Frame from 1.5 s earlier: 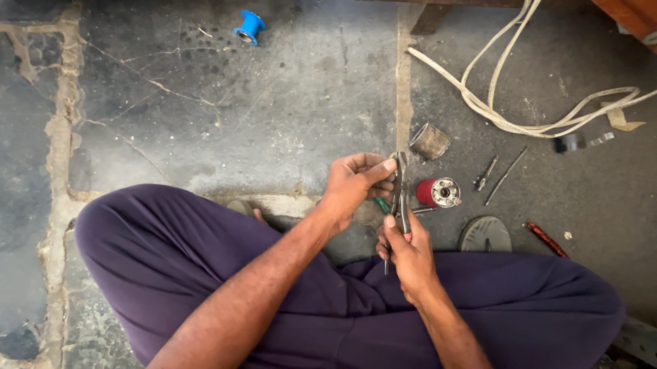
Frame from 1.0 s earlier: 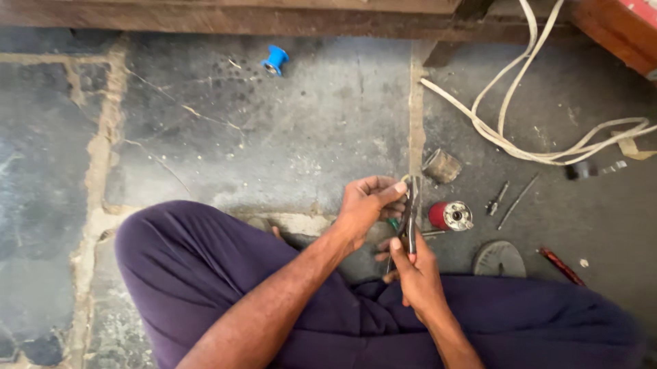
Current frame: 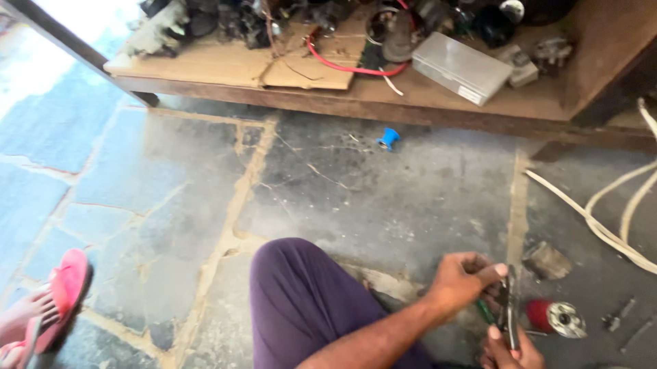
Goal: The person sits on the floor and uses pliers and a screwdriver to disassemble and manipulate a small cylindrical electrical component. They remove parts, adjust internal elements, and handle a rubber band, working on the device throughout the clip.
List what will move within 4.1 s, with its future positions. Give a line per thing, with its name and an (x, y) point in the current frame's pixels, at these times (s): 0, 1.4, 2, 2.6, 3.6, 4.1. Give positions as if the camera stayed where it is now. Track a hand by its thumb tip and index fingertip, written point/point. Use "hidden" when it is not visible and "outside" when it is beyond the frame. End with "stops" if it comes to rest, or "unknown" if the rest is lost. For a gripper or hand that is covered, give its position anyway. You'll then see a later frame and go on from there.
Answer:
right hand: (491, 333)/(494, 313) (491, 334)/(486, 320) (486, 332)/(481, 324) (490, 324)/(479, 330) (488, 326)/(482, 321) (489, 326)/(482, 335)

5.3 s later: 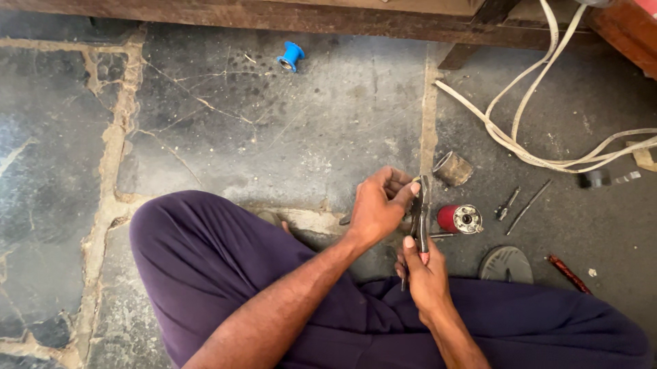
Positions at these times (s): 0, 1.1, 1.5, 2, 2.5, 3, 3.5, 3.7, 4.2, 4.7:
right hand: (406, 237)/(405, 247) (405, 236)/(400, 235) (406, 238)/(401, 242) (403, 241)/(398, 232) (407, 240)/(403, 247) (405, 241)/(399, 231) (407, 240)/(403, 241) (410, 237)/(403, 230) (403, 239)/(404, 220) (408, 240)/(403, 234)

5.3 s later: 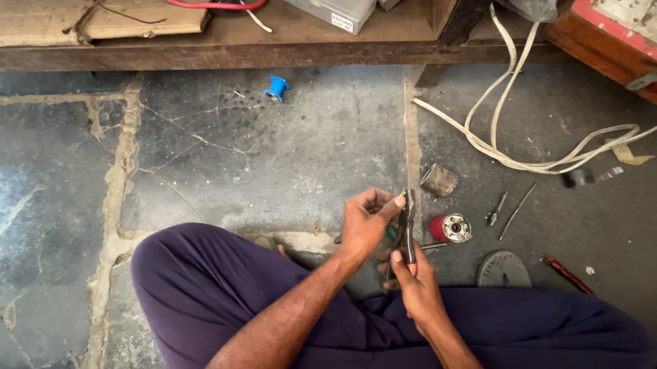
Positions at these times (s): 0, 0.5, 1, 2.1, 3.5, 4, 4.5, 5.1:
metal pliers with red grip: (407, 227) (410, 227) (438, 225) (414, 217) (401, 218) (400, 209) (395, 223) (398, 228)
left hand: (401, 200)/(398, 204) (399, 197)/(398, 200) (391, 194)/(392, 190) (374, 198)/(379, 196) stops
right hand: (394, 253)/(391, 243) (400, 250)/(393, 246) (419, 247)/(421, 228) (384, 259)/(422, 217) (389, 257)/(414, 213) (394, 253)/(411, 213) (394, 260)/(408, 216) (395, 261)/(407, 218)

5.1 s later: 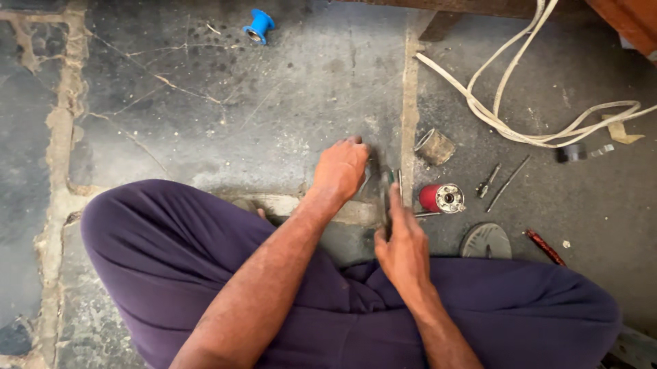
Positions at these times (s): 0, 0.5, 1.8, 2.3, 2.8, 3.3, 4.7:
metal pliers with red grip: (386, 195) (389, 187) (383, 186) (385, 186) (393, 175) (394, 169) (395, 168)

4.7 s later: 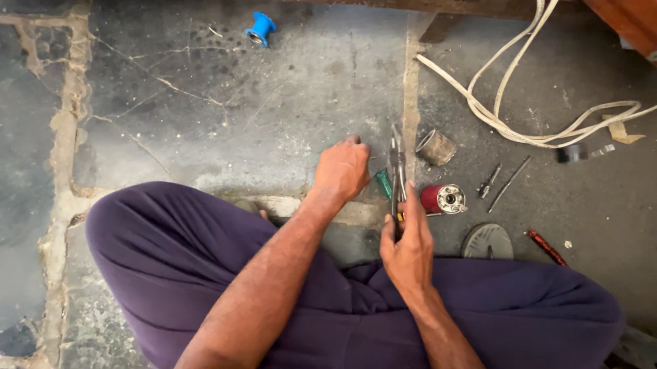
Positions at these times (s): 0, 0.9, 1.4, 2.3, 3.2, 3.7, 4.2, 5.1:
metal pliers with red grip: (397, 171) (430, 206) (407, 188) (405, 183) (407, 185) (410, 183) (405, 185) (405, 186)
left hand: (361, 169)/(361, 162) (363, 166)/(371, 159) (383, 158)/(377, 150) (400, 165)/(402, 160) (402, 168)/(404, 163) (403, 165)/(406, 159) (399, 167)/(401, 160) (397, 168)/(398, 162)
right hand: (390, 222)/(411, 184) (408, 210)/(402, 201) (387, 216)/(393, 188) (390, 209)/(388, 193) (392, 211)/(389, 213) (395, 205)/(387, 194) (391, 209)/(384, 204) (391, 206)/(391, 191)

